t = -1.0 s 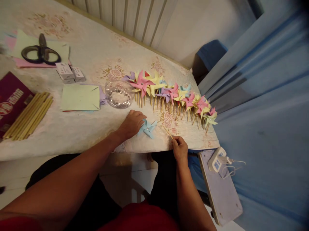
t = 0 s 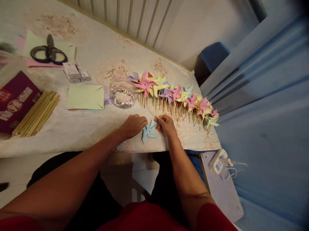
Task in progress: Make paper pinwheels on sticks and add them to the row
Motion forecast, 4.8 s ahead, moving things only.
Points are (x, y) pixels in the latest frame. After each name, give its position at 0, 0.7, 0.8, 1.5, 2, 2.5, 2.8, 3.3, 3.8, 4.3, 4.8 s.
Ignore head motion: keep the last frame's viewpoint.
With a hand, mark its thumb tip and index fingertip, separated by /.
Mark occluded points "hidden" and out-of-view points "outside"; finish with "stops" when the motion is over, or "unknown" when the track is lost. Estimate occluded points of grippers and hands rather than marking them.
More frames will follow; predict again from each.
wooden pinwheel handle stick: (154, 114) (161, 132) (161, 132) (162, 120) (168, 127) (165, 140) (163, 140) (162, 140) (159, 139) stops
thin pointed wooden skewer: (153, 110) (151, 120) (151, 120) (141, 115) (138, 116) (135, 116) stops
left hand: (147, 122)/(146, 124) (145, 122)/(143, 126) (145, 123)/(143, 126) (142, 122)/(145, 123) (138, 120)/(141, 122) (146, 129)/(148, 122) (147, 138)/(148, 131) (147, 136)/(149, 131) stops
right hand: (158, 119)/(157, 120) (162, 139)/(161, 141) (161, 138)/(161, 139) (162, 127)/(164, 127) (170, 133)/(170, 134) (174, 144)/(171, 144) (172, 144)/(170, 144) (170, 143)/(167, 143) (165, 142)/(162, 141) stops

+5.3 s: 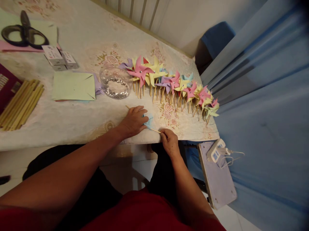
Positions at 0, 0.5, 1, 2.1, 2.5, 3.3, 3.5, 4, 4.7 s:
light blue paper pinwheel: (148, 121) (144, 122) (144, 122) (153, 103) (156, 94) (164, 95) (165, 98) stops
wooden pinwheel handle stick: (155, 130) (173, 126) (168, 122) (160, 117) (148, 111) (155, 109) stops
thin pointed wooden skewer: (128, 108) hidden hidden hidden hidden (130, 115) stops
left hand: (145, 126)/(146, 123) (142, 116)/(142, 115) (131, 112)/(132, 115) (139, 112)/(138, 111) (148, 111)/(143, 110) (157, 112)/(151, 114) (157, 113)/(152, 114) (154, 116)/(151, 117) (153, 116)/(151, 118)
right hand: (162, 133)/(158, 133) (177, 129)/(175, 129) (174, 125)/(171, 125) (166, 122)/(164, 121) (150, 117)/(145, 116) (155, 113)/(153, 113) (154, 113)/(154, 114) (156, 111)/(157, 114) (156, 111)/(157, 112)

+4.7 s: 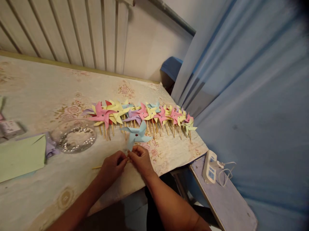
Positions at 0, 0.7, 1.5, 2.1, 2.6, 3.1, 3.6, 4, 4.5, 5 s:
light blue paper pinwheel: (137, 135) (141, 131) (134, 135) (130, 137) (128, 136) (126, 136) (125, 136) (124, 138) (126, 137) (146, 135)
wooden pinwheel handle stick: (129, 151) (137, 144) (135, 148) (132, 149) (131, 149) (129, 149) (130, 150) (129, 150) (130, 150) (149, 145)
thin pointed wooden skewer: (98, 167) (121, 163) (83, 169) stops
left hand: (126, 159)/(125, 163) (115, 158)/(117, 159) (96, 175)/(97, 176) (61, 185)/(67, 179) (62, 184)/(65, 179) (62, 183)/(64, 177) (62, 182)/(64, 176) (62, 181)/(64, 176) stops
right hand: (128, 153)/(130, 154) (134, 148)/(135, 150) (134, 154)/(133, 156) (133, 154)/(131, 156) (133, 154)/(130, 156) (132, 154)/(129, 155) (132, 154)/(129, 155) (132, 154)/(128, 155) (132, 154)/(129, 156) (150, 149)/(149, 152)

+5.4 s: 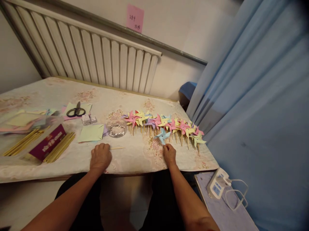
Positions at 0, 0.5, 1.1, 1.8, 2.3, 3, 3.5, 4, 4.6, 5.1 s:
light blue paper pinwheel: (163, 136) (160, 135) (160, 135) (160, 135) (164, 134) (163, 134) (156, 138) (154, 138) (155, 137) (163, 135)

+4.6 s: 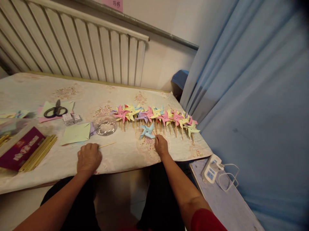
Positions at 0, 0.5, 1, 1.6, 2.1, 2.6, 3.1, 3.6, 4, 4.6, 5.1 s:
light blue paper pinwheel: (147, 132) (155, 128) (156, 127) (156, 127) (157, 128) (160, 128) (162, 125) (173, 128) (182, 128) (186, 125) (186, 125)
wooden pinwheel handle stick: (154, 136) (161, 135) (161, 134) (161, 134) (162, 135) (164, 136) (165, 136) (175, 139) (183, 139) (186, 136) (185, 135)
right hand: (157, 138)/(155, 139) (163, 137)/(161, 138) (163, 136)/(161, 138) (163, 136)/(161, 137) (164, 137)/(162, 138) (166, 138)/(163, 139) (166, 138)/(164, 138) (175, 141)/(172, 140) (182, 141)/(180, 140) (186, 138)/(183, 138) (186, 138)/(183, 137)

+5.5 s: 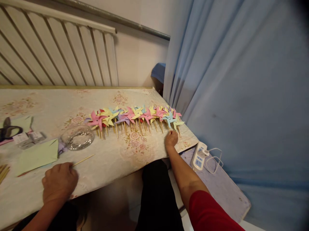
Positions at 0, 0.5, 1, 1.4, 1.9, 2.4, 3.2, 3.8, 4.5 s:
right hand: (171, 132)/(169, 132) (171, 131)/(169, 131) (171, 131)/(169, 130) (171, 131)/(169, 130) (170, 131)/(169, 130) (171, 130)/(169, 129) (170, 129)/(169, 129) (170, 130)/(170, 129) (166, 141)/(164, 140)

